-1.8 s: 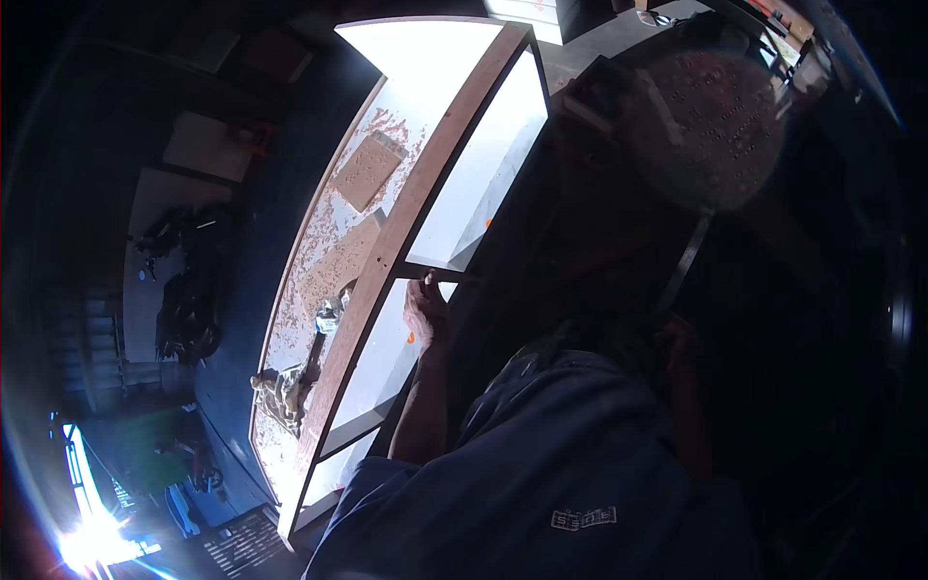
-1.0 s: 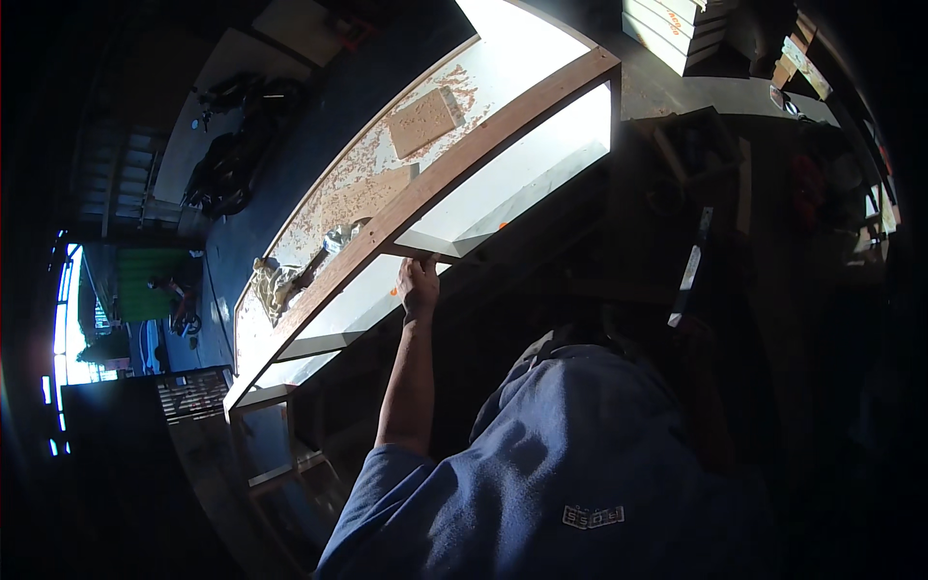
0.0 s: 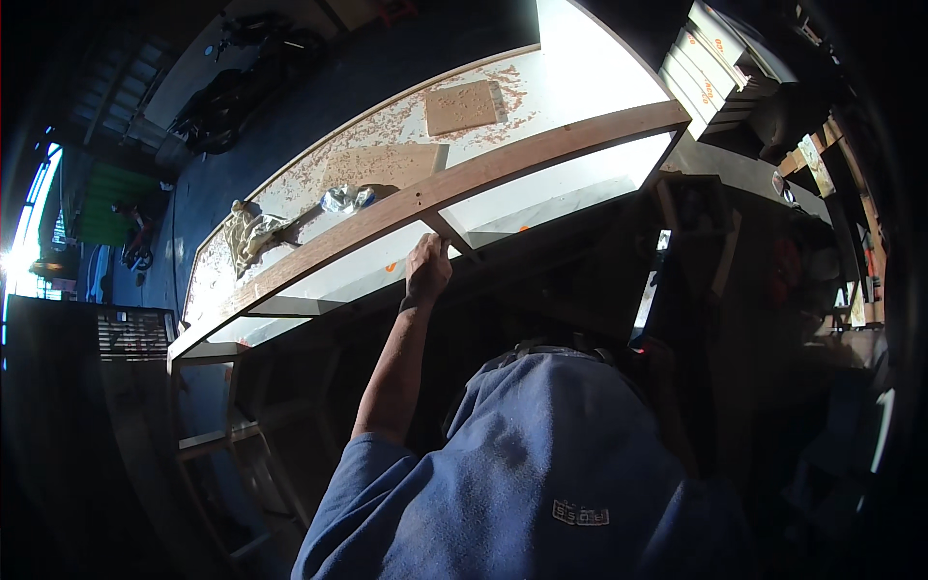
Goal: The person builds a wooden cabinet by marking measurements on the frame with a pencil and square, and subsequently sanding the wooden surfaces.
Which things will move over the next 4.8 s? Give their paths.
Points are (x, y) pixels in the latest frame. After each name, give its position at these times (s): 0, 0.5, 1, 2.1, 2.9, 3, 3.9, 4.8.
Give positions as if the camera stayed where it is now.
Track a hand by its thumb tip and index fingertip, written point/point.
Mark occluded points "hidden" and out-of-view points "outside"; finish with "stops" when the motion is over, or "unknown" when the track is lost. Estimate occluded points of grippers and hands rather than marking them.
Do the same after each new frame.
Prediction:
metal try square with red handle: (648, 299) (652, 306) (645, 297) (655, 316) (642, 318) (651, 324) (576, 360) (317, 477)
left hand: (449, 240)/(442, 243) (460, 252)/(442, 263) (436, 237)/(432, 245) (452, 251)/(443, 253) (428, 224)/(427, 245) (450, 217)/(448, 235) (448, 466)/(443, 469) (349, 496)/(363, 489)
right hand: (648, 341)/(645, 336) (643, 354)/(642, 345) (641, 346)/(638, 338) (651, 361)/(649, 357) (635, 371)/(634, 368) (647, 372)/(643, 368) (596, 361)/(592, 364) (342, 470)/(341, 469)

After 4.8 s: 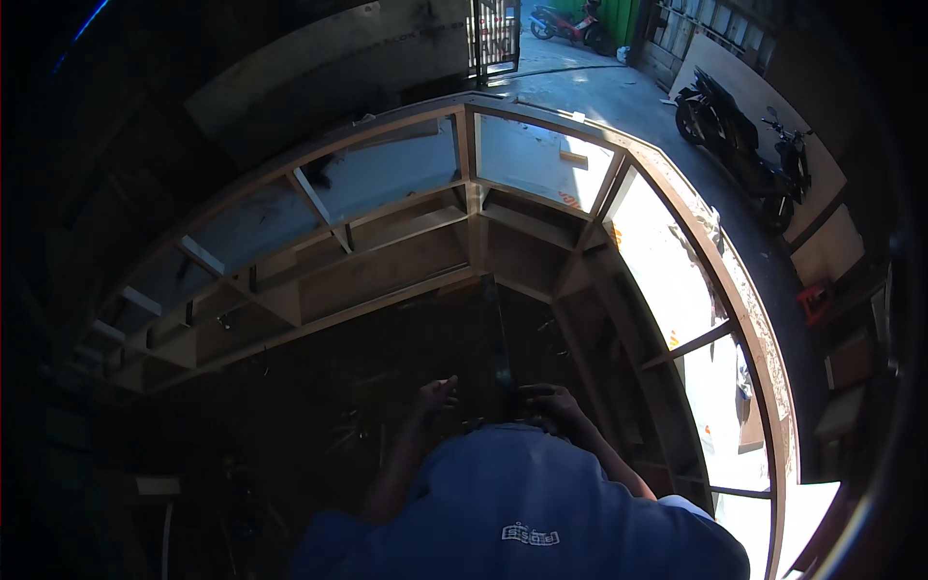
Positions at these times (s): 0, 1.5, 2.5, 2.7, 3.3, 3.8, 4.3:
metal try square with red handle: (502, 355) (426, 181) (390, 178) stops
left hand: (455, 378)/(452, 384) (411, 217)/(422, 212) (438, 111)/(442, 97) (466, 110)/(467, 103) (470, 114)/(469, 114) stops
right hand: (531, 402)/(521, 392) (401, 181)/(415, 179) (442, 142)/(442, 145) stops

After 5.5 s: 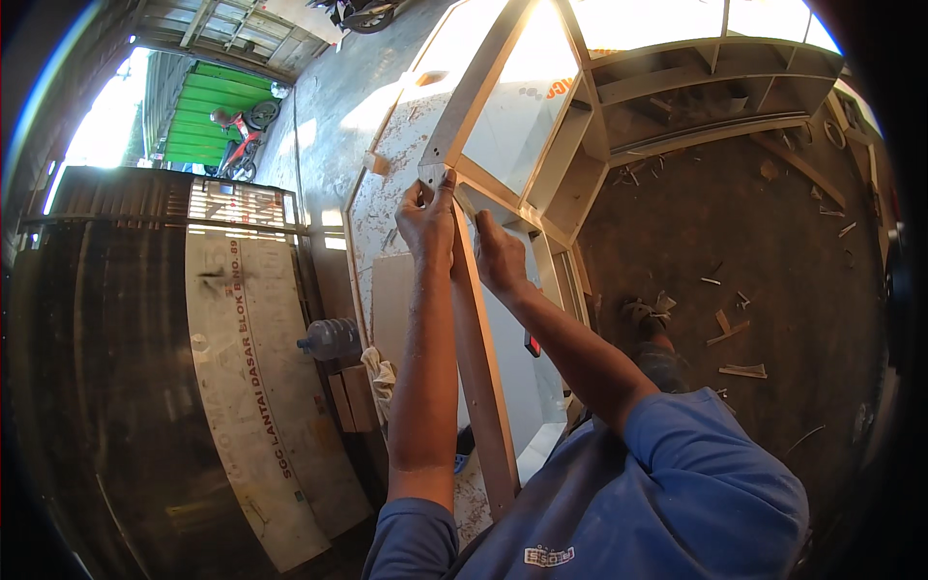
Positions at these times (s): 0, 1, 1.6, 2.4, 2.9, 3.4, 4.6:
metal try square with red handle: (525, 331) (526, 332) (525, 331) (532, 330) (534, 329) (524, 327) (547, 327)
small piece of sandpaper: (470, 212) (472, 212) (472, 213) (472, 211) (472, 210) (467, 209) (508, 192)
left hand: (451, 172)/(443, 177) (451, 172)/(444, 176) (451, 171)/(445, 178) (458, 169)/(449, 194) (462, 182)/(436, 198) (464, 185)/(411, 189) (492, 238)/(432, 234)
right hand: (480, 234)/(482, 227) (482, 234)/(484, 226) (484, 233)/(486, 225) (481, 231)/(484, 222) (484, 234)/(485, 225) (478, 233)/(479, 224) (502, 228)/(512, 233)

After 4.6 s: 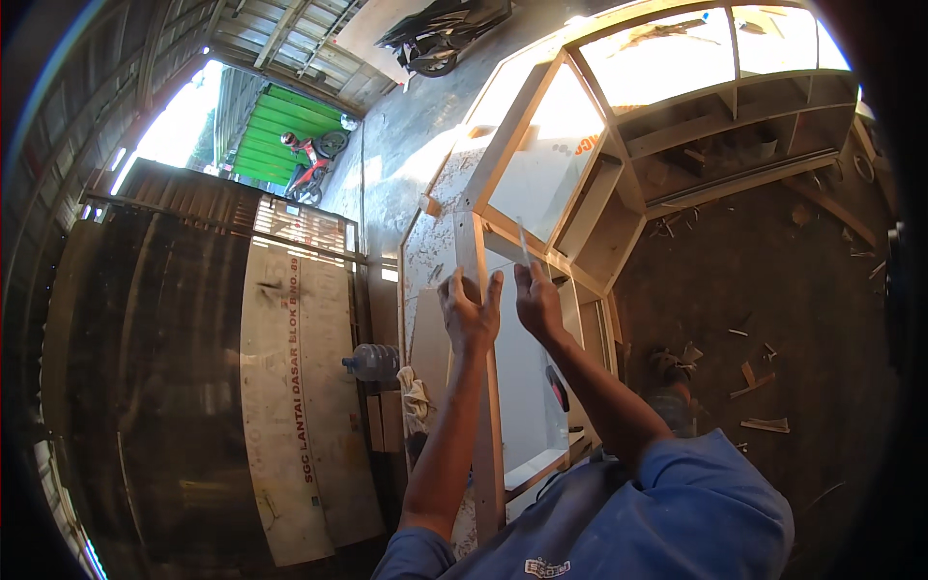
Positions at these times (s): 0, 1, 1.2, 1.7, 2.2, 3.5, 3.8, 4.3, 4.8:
metal try square with red handle: (548, 355) (496, 330) (498, 324) (494, 319) (497, 301) (493, 314) (493, 318) stops
small piece of sandpaper: (522, 239) (486, 246) (489, 242) (487, 242) (497, 227) (489, 238) (490, 244) (493, 243) (497, 243)
left hand: (502, 275)/(458, 269) (496, 348)/(481, 324) (498, 343)/(485, 321) (487, 330)/(485, 318) (496, 313)/(493, 306) (489, 328)/(483, 312) (490, 336)/(485, 318) stops
right hand: (515, 268)/(525, 273) (483, 255)/(497, 251) (487, 247)/(497, 243) (485, 246)/(485, 262) (493, 235)/(496, 245) (486, 244)/(482, 256) (488, 247)/(489, 252) (489, 246)/(487, 257) (495, 249)/(497, 251)

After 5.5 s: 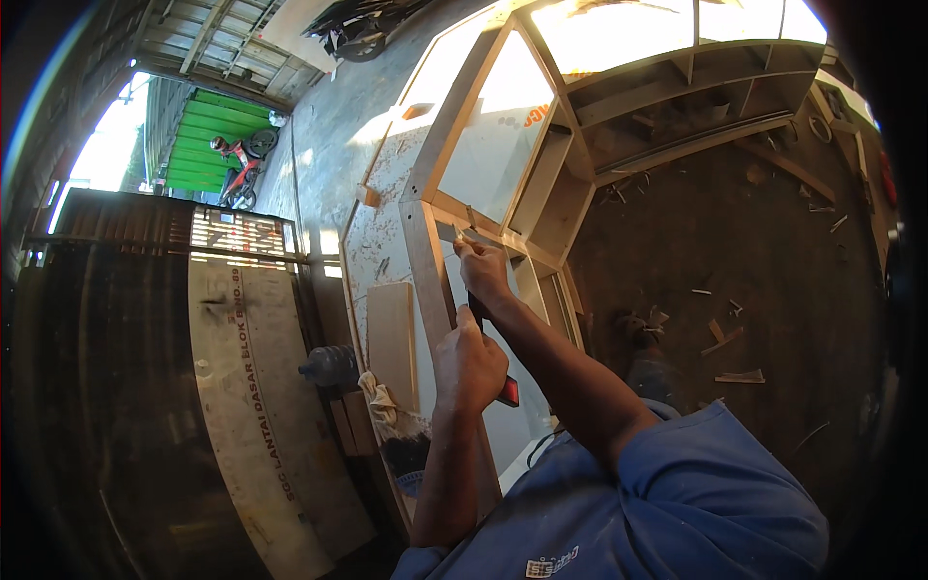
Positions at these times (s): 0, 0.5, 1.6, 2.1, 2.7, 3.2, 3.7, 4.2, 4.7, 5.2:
metal try square with red handle: (477, 312) (479, 302) (497, 316) (498, 314) (504, 314) (502, 315) (507, 318) (504, 310) (501, 305) (509, 311)
small piece of sandpaper: (461, 238) (465, 230) (476, 249) (480, 248) (486, 250) (486, 253) (492, 254) stops
left hand: (480, 340)/(473, 326) (484, 326)/(474, 313) (504, 341)/(494, 325) (505, 339)/(491, 321) (512, 340)/(494, 319) (507, 339)/(490, 320) (513, 343)/(497, 323) (510, 330)/(498, 318) (509, 321)/(503, 315) (518, 330)/(507, 320)
right hand: (458, 243)/(455, 256) (459, 236)/(459, 242) (471, 252)/(473, 253) (474, 254)/(476, 257) (483, 254)/(481, 257) (482, 255)/(482, 256) (490, 261)/(492, 261) (484, 253)/(488, 251) (484, 249)/(487, 251) (491, 257)/(492, 260)

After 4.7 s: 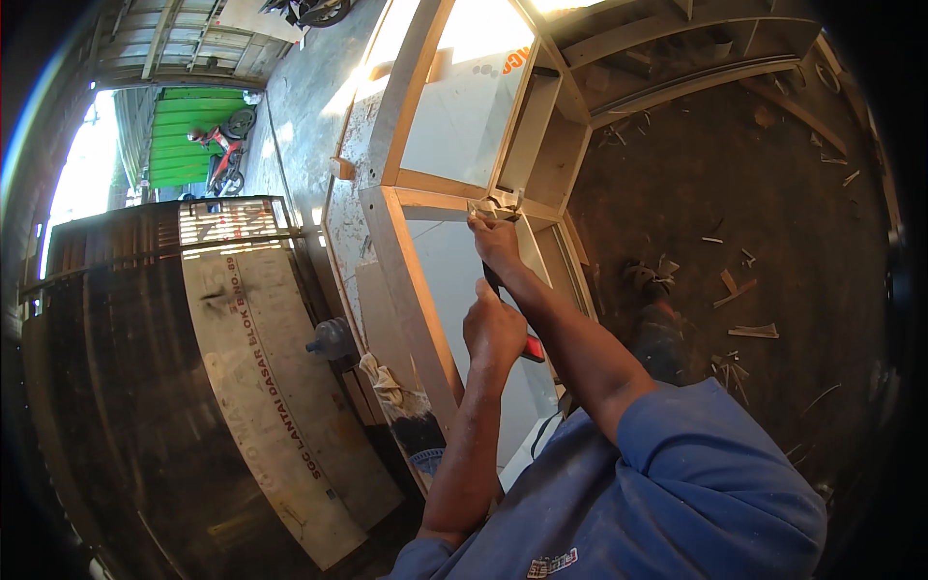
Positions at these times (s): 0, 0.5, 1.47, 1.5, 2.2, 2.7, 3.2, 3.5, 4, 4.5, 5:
metal try square with red handle: (493, 281) (502, 287) (510, 291) (508, 290) (464, 320) (458, 310) (464, 316) (449, 317) (493, 319) (584, 273) (491, 399)
small piece of sandpaper: (474, 215) (479, 218) (489, 219) (487, 219) (479, 229) (466, 217) (466, 221) (448, 217) (482, 228) (518, 155) (465, 392)
left hand: (501, 306)/(494, 298) (512, 314)/(499, 302) (521, 317)/(505, 302) (520, 316)/(505, 302) (423, 271)/(388, 268) (415, 268)/(413, 286) (365, 275)/(384, 289) (357, 286)/(368, 297) (364, 273)/(382, 283) (380, 277)/(382, 288) (454, 428)/(405, 424)
right hand: (469, 218)/(473, 217) (478, 226)/(480, 229) (482, 232)/(487, 230) (482, 232)/(488, 229) (477, 236)/(468, 250) (467, 221)/(459, 241) (469, 230)/(462, 246) (448, 228)/(439, 251) (483, 232)/(469, 242) (526, 171)/(522, 185) (486, 408)/(487, 394)

